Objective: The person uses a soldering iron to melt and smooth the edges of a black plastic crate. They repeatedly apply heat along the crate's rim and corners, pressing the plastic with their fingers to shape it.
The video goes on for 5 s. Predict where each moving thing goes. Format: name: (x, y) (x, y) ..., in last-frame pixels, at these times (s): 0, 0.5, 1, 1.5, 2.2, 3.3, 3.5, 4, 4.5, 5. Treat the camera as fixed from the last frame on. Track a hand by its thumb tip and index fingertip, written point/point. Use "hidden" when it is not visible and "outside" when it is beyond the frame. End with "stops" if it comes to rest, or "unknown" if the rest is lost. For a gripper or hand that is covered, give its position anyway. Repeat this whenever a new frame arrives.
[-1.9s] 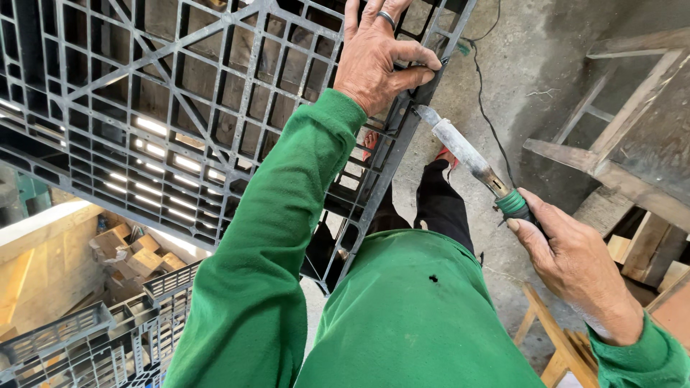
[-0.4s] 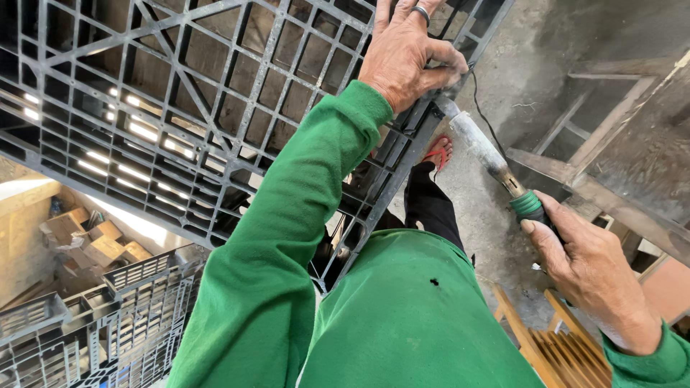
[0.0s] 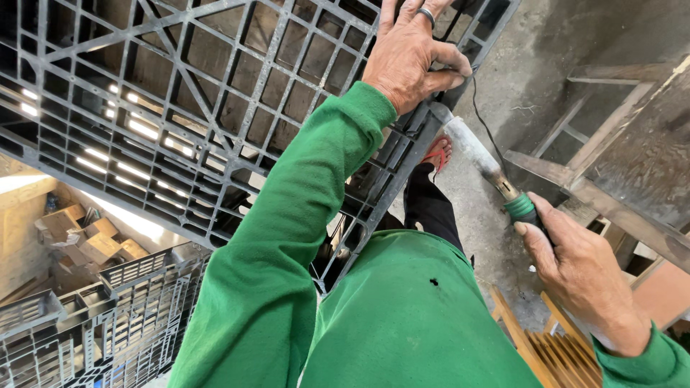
soldering iron with green and black handle: (499, 181) (485, 197) (491, 188) (430, 191) (400, 203) (401, 191) (411, 190) (399, 197) (404, 187) (412, 176)
right hand: (520, 228)/(531, 190) (507, 246)/(506, 216) (506, 231)/(512, 205) (444, 221)/(430, 201) (417, 228)/(394, 214) (421, 219)/(395, 202) (429, 219)/(403, 204) (421, 224)/(392, 209) (425, 215)/(395, 202) (433, 203)/(405, 187)

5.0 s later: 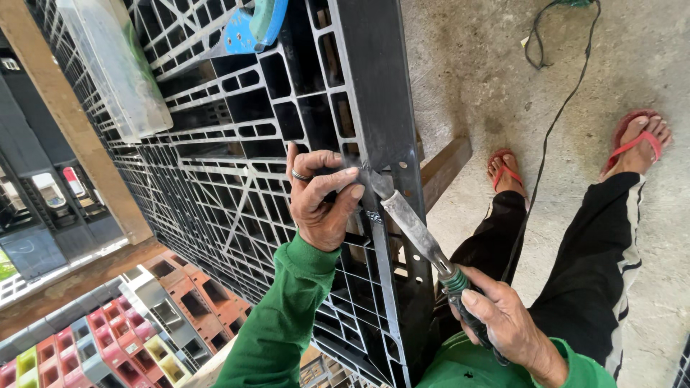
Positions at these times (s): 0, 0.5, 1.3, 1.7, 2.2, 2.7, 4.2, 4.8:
soldering iron with green and black handle: (439, 260) (478, 242) (537, 154) (505, 169) (492, 231) (474, 217) (501, 219) (505, 216)
left hand: (365, 188)/(354, 174) (356, 183)/(321, 165) (368, 190)/(287, 146) (362, 190)/(282, 148) (343, 198)/(272, 147) stops
right hand: (469, 293)/(444, 271) (508, 291)/(495, 252) (649, 211)/(629, 135) (573, 238)/(595, 155) (543, 323)/(545, 225) (525, 307)/(510, 202) (556, 314)/(549, 224) (550, 305)/(559, 211)

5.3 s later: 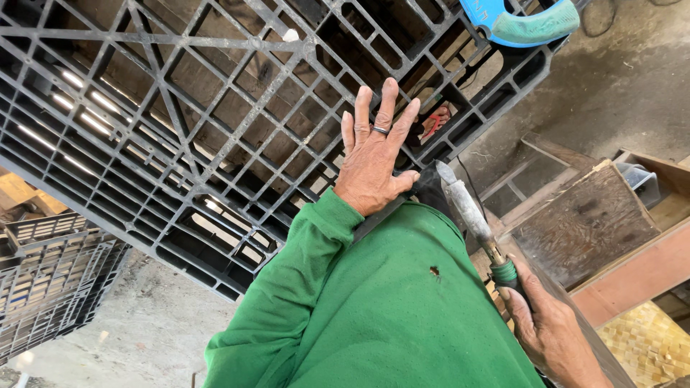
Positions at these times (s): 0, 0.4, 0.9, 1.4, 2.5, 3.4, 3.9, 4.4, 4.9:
soldering iron with green and black handle: (489, 246) (493, 245) (492, 254) (478, 253) (489, 240) (456, 237) (457, 240) (479, 246) (494, 241)
right hand: (505, 293)/(517, 256) (503, 292)/(520, 251) (504, 304)/(516, 268) (489, 302)/(503, 263) (498, 285)/(510, 249) (456, 271)/(468, 243) (460, 277)/(473, 247) (483, 287)/(495, 255) (502, 286)/(510, 248)

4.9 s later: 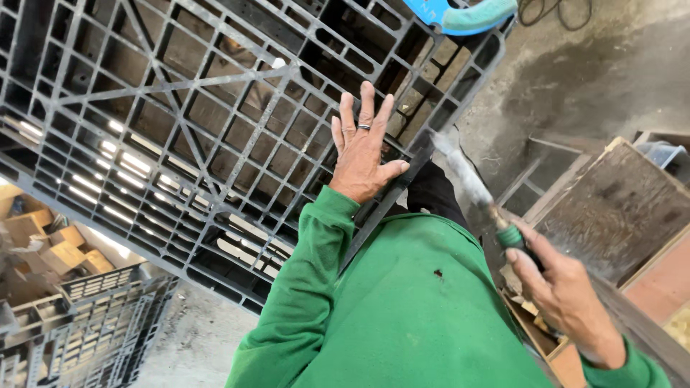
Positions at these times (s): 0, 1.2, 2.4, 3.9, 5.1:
soldering iron with green and black handle: (494, 213) (421, 216) (394, 221) (517, 129) outside
left hand: (407, 171)/(392, 96) (419, 171)/(403, 106) (412, 168)/(400, 106) (400, 146)/(398, 106) outside
right hand: (510, 255)/(511, 218) (426, 241)/(427, 219) (399, 245)/(395, 223) (501, 194)/(505, 159) (508, 24)/outside

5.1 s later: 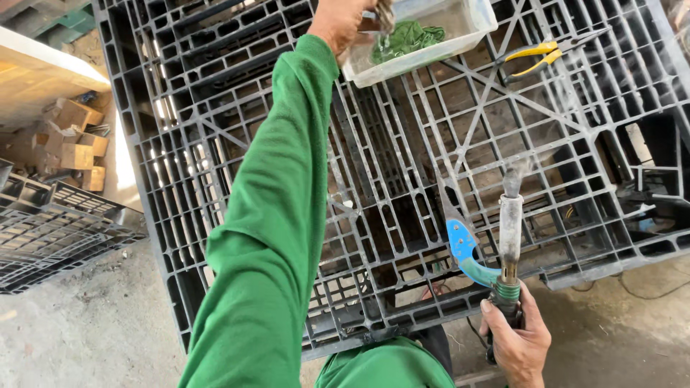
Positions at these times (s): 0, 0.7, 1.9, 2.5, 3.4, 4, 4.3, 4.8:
soldering iron with green and black handle: (509, 261) (506, 294) (476, 380) (476, 384) (482, 370) (475, 304) (466, 311) (496, 361)
crumpled grey-white rag: (384, 15) (399, 195) (344, 329) (369, 329) (399, 340) (356, 196) (345, 198) (345, 198)
left hand: (373, 4)/(376, 8) (415, 224)/(417, 205) (348, 354)/(346, 342) (374, 362)/(370, 352) (396, 354)/(400, 343) (356, 202)/(354, 183) (340, 238)/(326, 215) (362, 348)/(328, 319)
right hand: (485, 307)/(506, 277) (480, 333)/(497, 307) outside outside outside/(478, 387) (452, 351)/(464, 336) (452, 378)/(467, 339) outside/(519, 356)

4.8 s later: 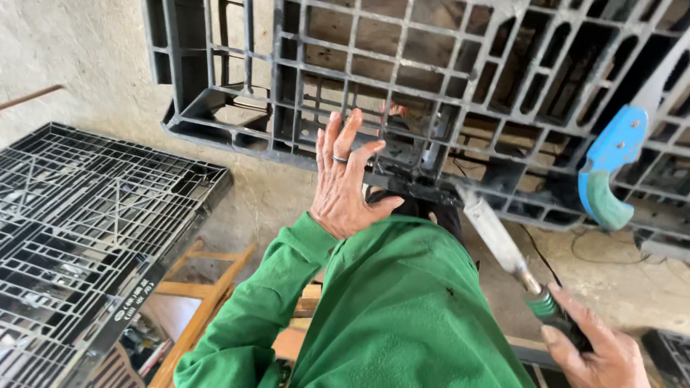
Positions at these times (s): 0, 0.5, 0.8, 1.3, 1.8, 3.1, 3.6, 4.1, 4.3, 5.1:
soldering iron with green and black handle: (524, 277) (523, 284) (536, 293) (510, 265) (522, 259) (532, 201) (532, 198) (539, 162) (540, 161) (543, 173)
left hand: (400, 198)/(381, 144) (388, 188)/(377, 173) (390, 187)/(391, 172) (388, 186)/(387, 174) (387, 190)/(380, 171) (420, 196)/(412, 182) (420, 196)/(409, 182) (421, 195)/(425, 193) (420, 193)/(418, 191) (420, 192)/(413, 188)
right hand: (546, 332)/(560, 288) (560, 329)/(562, 289) (570, 337)/(576, 296) (553, 312)/(548, 265) (564, 298)/(560, 256) (603, 235)/(572, 196) (600, 228)/(569, 191) (620, 165)/(576, 141) (619, 165)/(572, 138) (620, 180)/(574, 154)

